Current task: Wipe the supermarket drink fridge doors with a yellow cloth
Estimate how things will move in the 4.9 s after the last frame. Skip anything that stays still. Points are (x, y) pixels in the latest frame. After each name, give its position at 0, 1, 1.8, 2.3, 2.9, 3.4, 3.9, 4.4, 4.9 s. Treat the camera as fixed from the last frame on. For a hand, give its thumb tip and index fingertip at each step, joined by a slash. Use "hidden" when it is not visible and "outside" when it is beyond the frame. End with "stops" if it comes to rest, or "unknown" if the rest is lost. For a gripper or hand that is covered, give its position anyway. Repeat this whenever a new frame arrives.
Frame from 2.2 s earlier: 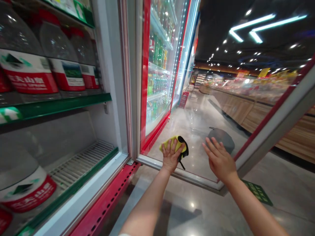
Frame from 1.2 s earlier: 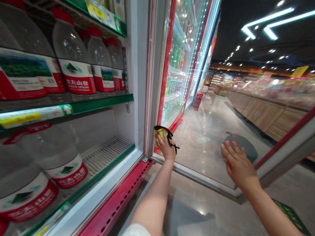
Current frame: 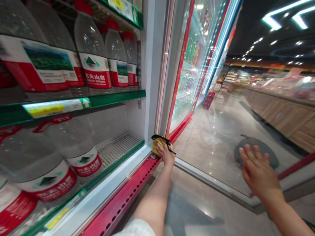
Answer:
yellow cloth with black trim: (161, 144) (167, 152) (171, 153) (185, 160) (206, 169) (233, 188) (222, 179) (237, 178) (231, 176)
red-framed glass fridge door: (236, 102) (239, 99) (245, 94) (248, 92) (243, 94) (245, 95) (244, 92) (241, 91) (234, 91)
left hand: (170, 145)/(161, 140) (176, 153)/(168, 147) (180, 153)/(171, 147) (185, 167)/(193, 166) (204, 176)/(215, 178) (233, 196)/(248, 200) (223, 187)/(237, 192) (234, 185)/(256, 192) (229, 182)/(248, 189)
right hand: (243, 163)/(242, 149) (242, 162)/(239, 146) (248, 164)/(237, 147) (250, 162)/(237, 146) (278, 175)/(256, 160) (296, 186)/(270, 169) (297, 186)/(271, 170) (298, 191)/(277, 176) (292, 210)/(276, 198)

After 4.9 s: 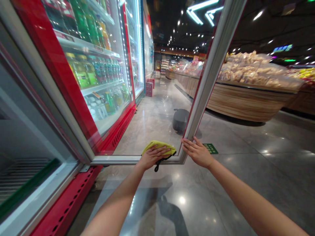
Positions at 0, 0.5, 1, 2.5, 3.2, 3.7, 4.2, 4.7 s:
yellow cloth with black trim: (159, 150) (158, 150) (135, 133) (108, 145) (99, 158) (124, 148) (142, 147) (156, 152)
red-framed glass fridge door: (135, 79) (138, 81) (134, 78) (146, 82) (147, 87) (145, 83) (144, 81) (137, 82)
left hand: (159, 155)/(170, 152) (158, 155)/(169, 153) (145, 141)/(148, 131) (122, 148)/(114, 139) (112, 155)/(100, 151) (134, 154)/(134, 143) (144, 153)/(152, 148) (156, 156)/(166, 153)
right hand: (188, 150)/(181, 148) (187, 158)/(181, 156) (180, 155)/(172, 151) (153, 156)/(144, 150) (149, 157)/(138, 151) (155, 152)/(143, 149) (178, 151)/(168, 149) (187, 156)/(179, 154)

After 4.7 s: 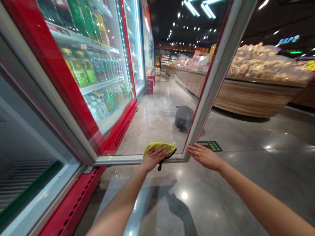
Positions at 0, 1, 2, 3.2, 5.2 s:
yellow cloth with black trim: (160, 151) (192, 122) (202, 109) (260, 64) hidden
red-framed glass fridge door: (139, 77) (130, 65) (150, 10) hidden hidden
left hand: (160, 155)/(171, 152) (200, 131)/(210, 119) (200, 123)/(226, 106) (283, 47)/(271, 32) unknown
right hand: (193, 156)/(185, 153) (225, 136)/(214, 139) (232, 116)/(227, 115) (260, 67)/(260, 51) unknown

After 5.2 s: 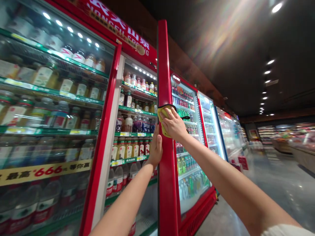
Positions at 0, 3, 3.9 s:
yellow cloth with black trim: (167, 120) outside (121, 229)
red-framed glass fridge door: (166, 134) hidden (148, 152)
right hand: (163, 126)/(159, 118) outside (122, 231)/(120, 217)

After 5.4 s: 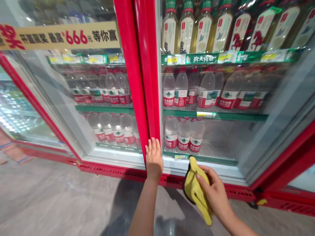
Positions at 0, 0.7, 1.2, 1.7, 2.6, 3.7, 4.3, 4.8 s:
yellow cloth with black trim: (197, 189) (188, 163) (176, 139) (168, 130) (171, 166) (178, 169) (188, 174) (199, 174)
left hand: (157, 152)/(157, 139) (152, 166)/(157, 153) (150, 165)/(156, 150) (148, 165)/(152, 150) (147, 171)/(154, 165) (157, 177)/(164, 164) (165, 177)/(172, 164) (172, 177)/(181, 164)
right hand: (198, 174)/(197, 167) (182, 170)/(171, 165) (170, 145)/(159, 141) (163, 141)/(150, 136) (164, 176)/(156, 170) (173, 179)/(164, 173) (184, 183)/(175, 178) (194, 182)/(184, 178)

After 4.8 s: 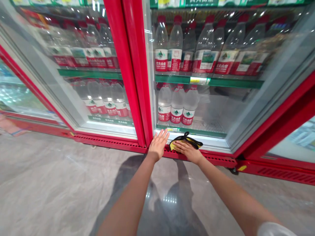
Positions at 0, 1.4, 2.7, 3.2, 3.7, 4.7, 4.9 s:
yellow cloth with black trim: (186, 143) (211, 146) hidden (229, 145) (239, 140) (234, 139) (238, 136)
left hand: (160, 145)/(169, 133) (178, 150)/(189, 144) (184, 150)/(196, 144) (187, 149)/(197, 143) (188, 149)/(199, 143) (193, 149)/(204, 144) (203, 145)/(214, 140)
right hand: (181, 150)/(171, 147) (207, 152)/(198, 147) unknown

